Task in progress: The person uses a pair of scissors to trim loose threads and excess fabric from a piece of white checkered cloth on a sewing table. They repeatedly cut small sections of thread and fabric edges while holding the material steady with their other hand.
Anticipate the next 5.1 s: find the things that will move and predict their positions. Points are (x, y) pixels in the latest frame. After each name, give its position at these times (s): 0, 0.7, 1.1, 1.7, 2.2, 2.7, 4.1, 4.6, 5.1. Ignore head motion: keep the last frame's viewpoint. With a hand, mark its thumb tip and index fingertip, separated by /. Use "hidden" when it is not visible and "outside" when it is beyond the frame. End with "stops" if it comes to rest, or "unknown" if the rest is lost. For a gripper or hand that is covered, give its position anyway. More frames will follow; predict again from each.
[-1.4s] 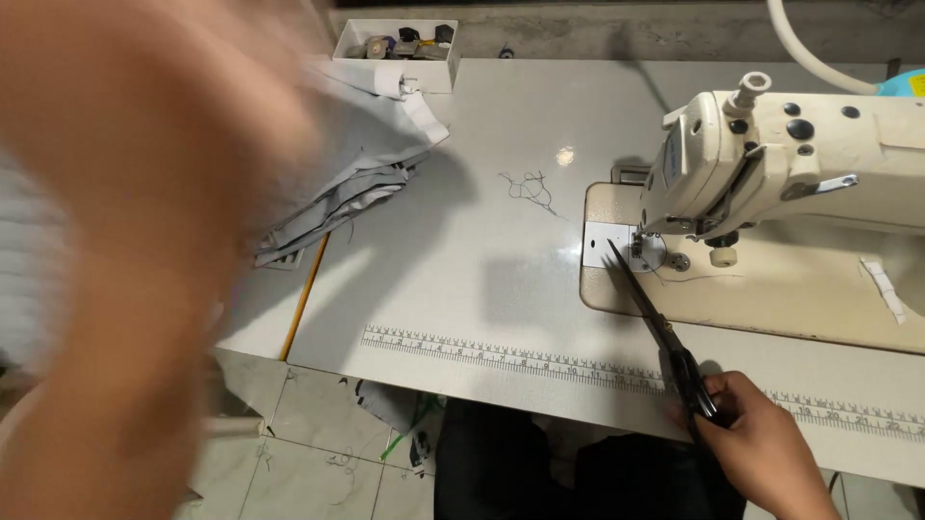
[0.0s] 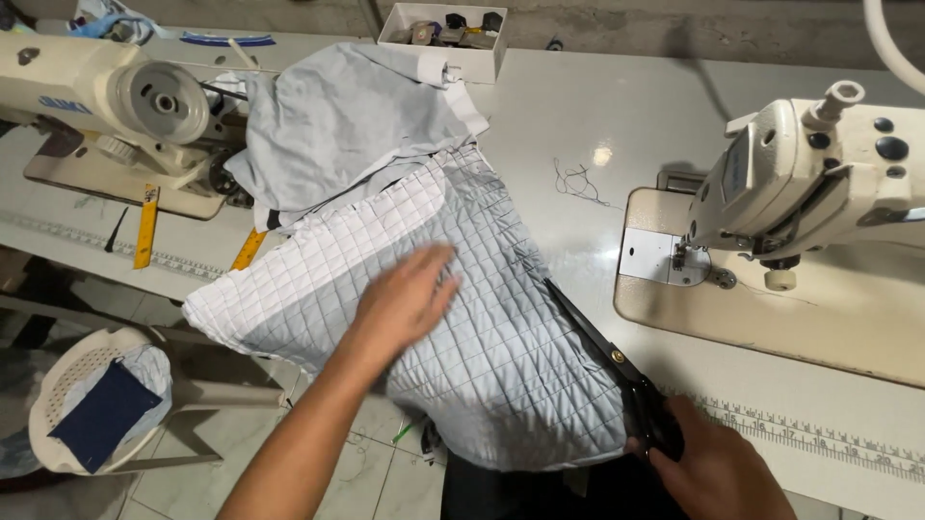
black tailor scissors: (622, 364) (636, 339) (593, 255) (573, 240) (573, 235) (569, 244) (562, 248) (556, 236) (562, 234)
white and grey quilted checkered cloth: (434, 321) (439, 312) (430, 308) (423, 305) stops
left hand: (459, 287)/(458, 255) (489, 171)/(500, 154) (479, 167)/(487, 149) (474, 184)/(482, 182) (474, 181)/(482, 180) (474, 180)/(481, 178) (479, 175)/(478, 179) (476, 174)/(481, 188) (474, 175)/(482, 187)
right hand: (638, 448)/(661, 414) (637, 412)/(673, 387) (596, 318)/(625, 306) (582, 299)/(611, 289) (578, 299)/(606, 288) (569, 309)/(599, 295) (549, 306)/(588, 308) (548, 297)/(587, 288) (565, 298)/(599, 289)

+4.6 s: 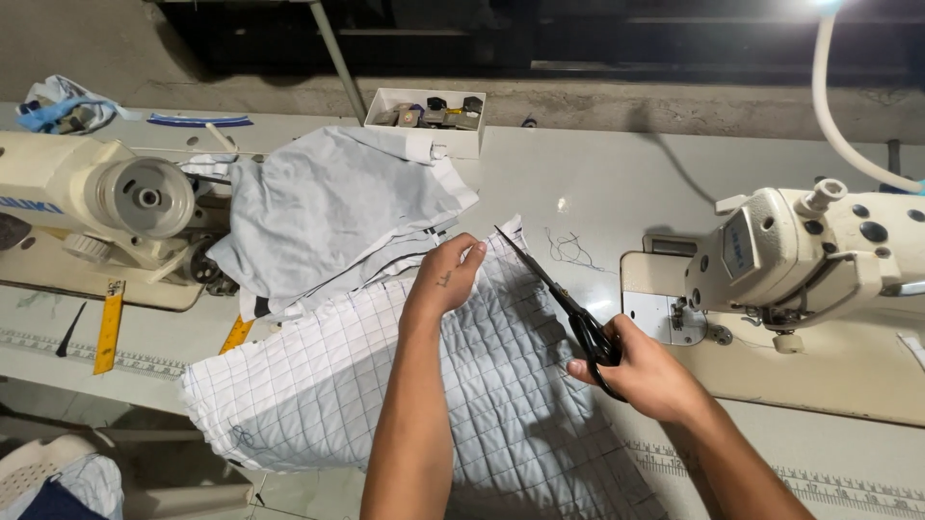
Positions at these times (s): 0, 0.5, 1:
black tailor scissors: (567, 305) (571, 302) (593, 310)
right hand: (569, 368)/(601, 354) (583, 367)/(613, 355) (609, 373)/(635, 360)

